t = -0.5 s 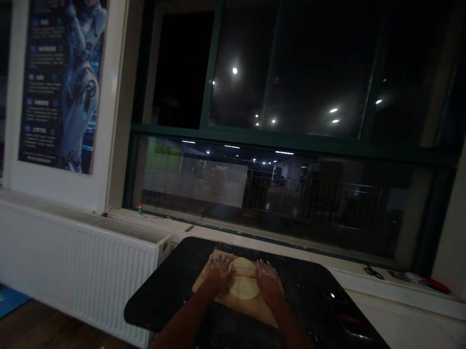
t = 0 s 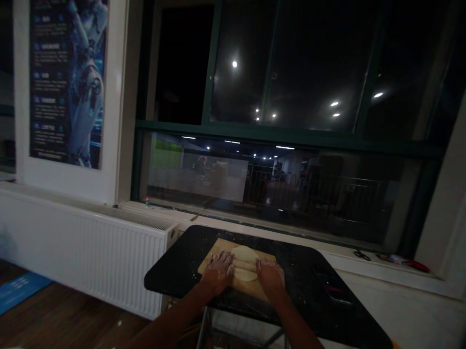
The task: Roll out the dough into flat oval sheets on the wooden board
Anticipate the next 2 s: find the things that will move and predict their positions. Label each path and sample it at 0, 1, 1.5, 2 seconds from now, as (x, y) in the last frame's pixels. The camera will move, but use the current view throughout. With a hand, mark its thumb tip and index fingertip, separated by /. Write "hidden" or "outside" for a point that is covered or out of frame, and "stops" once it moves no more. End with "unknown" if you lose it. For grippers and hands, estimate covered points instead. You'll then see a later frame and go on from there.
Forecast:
wooden rolling pin: (245, 265) (245, 251) (246, 251) (245, 258)
pale oval dough sheet: (245, 264) (245, 274) (245, 274) (245, 268)
left hand: (231, 267)/(234, 256) (235, 237)/(238, 233) (237, 239)/(235, 236) (230, 253)/(234, 248)

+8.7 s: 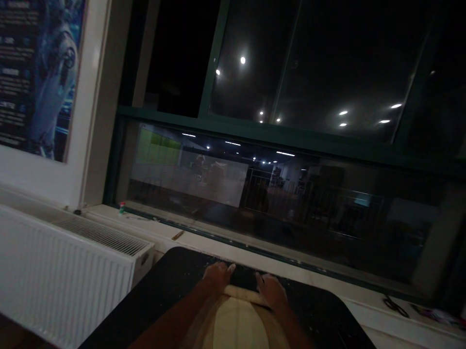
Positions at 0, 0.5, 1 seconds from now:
wooden rolling pin: (245, 295) (245, 326) (253, 335)
pale oval dough sheet: (240, 328) (240, 337) (244, 345)
right hand: (258, 275)/(260, 287) (265, 333)/(257, 316) (277, 335)/(267, 316)

